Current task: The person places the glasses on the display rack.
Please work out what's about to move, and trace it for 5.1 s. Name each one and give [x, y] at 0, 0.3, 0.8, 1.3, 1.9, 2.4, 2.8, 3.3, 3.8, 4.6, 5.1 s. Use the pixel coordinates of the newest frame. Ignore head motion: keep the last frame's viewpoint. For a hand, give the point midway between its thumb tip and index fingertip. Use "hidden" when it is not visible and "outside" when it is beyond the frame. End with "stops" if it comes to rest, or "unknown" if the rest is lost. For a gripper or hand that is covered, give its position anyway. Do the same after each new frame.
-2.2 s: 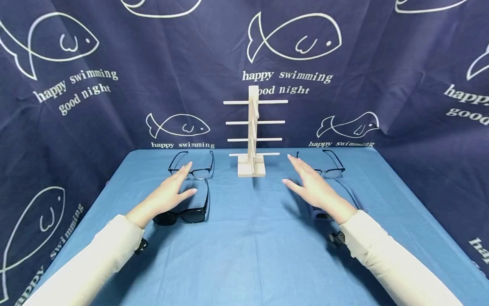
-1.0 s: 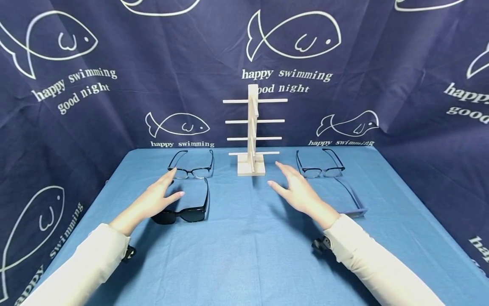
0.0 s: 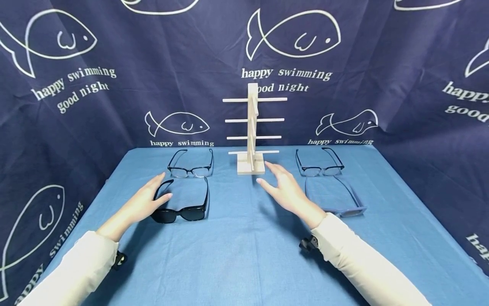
left hand: [173, 183] [170, 186] [165, 190] [161, 194] [160, 196] [157, 199] stops
right hand: [266, 171] [263, 173] [253, 176] [242, 179] [235, 183] [225, 187] [219, 190] [213, 192] [211, 196] [209, 202] [210, 203]

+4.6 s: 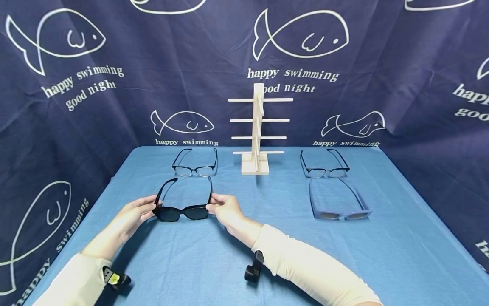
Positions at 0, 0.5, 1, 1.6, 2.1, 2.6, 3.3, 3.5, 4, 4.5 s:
black sunglasses: [182, 211] [182, 212] [184, 211] [189, 210] [193, 209] [199, 206] [206, 197] [208, 196] [214, 194] [221, 192]
left hand: [161, 201] [161, 202] [162, 203] [165, 202] [166, 202] [172, 199] [180, 189] [182, 188] [188, 187] [195, 184]
right hand: [213, 201] [214, 202] [216, 201] [222, 197] [226, 197] [232, 194] [239, 187] [241, 186] [249, 185] [255, 184]

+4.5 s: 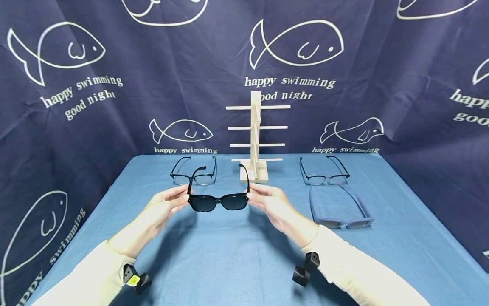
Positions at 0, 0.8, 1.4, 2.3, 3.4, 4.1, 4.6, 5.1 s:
black sunglasses: [219, 200] [225, 196] [232, 195] [242, 191] [253, 185] [254, 181] [254, 176] [256, 174]
left hand: [193, 191] [199, 187] [205, 186] [219, 181] [228, 178] [230, 174] [230, 170] [234, 168]
right hand: [253, 191] [261, 189] [267, 186] [276, 182] [287, 177] [287, 173] [285, 170] [287, 167]

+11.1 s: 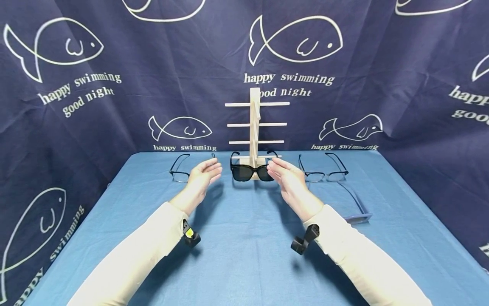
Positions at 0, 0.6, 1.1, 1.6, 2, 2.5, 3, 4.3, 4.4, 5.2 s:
left hand: [222, 164] [218, 165] [214, 165] [209, 166] [205, 164] [197, 163] [190, 165] [176, 163] [176, 163] [172, 165]
right hand: [277, 161] [270, 164] [263, 167] [254, 170] [250, 171] [242, 168] [237, 165] [228, 163] [228, 163] [218, 165]

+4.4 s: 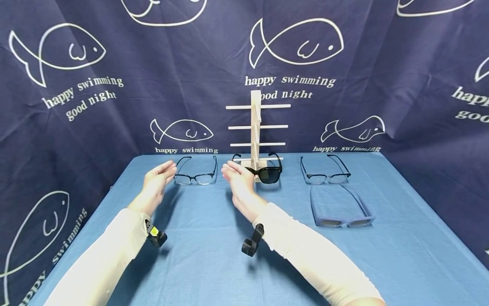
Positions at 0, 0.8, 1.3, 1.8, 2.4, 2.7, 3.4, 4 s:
left hand: [177, 166] [174, 167] [175, 167] [176, 167] [175, 170] [175, 173] [175, 177] [175, 178]
right hand: [229, 165] [219, 167] [217, 169] [216, 167] [218, 170] [218, 171] [215, 173] [217, 175]

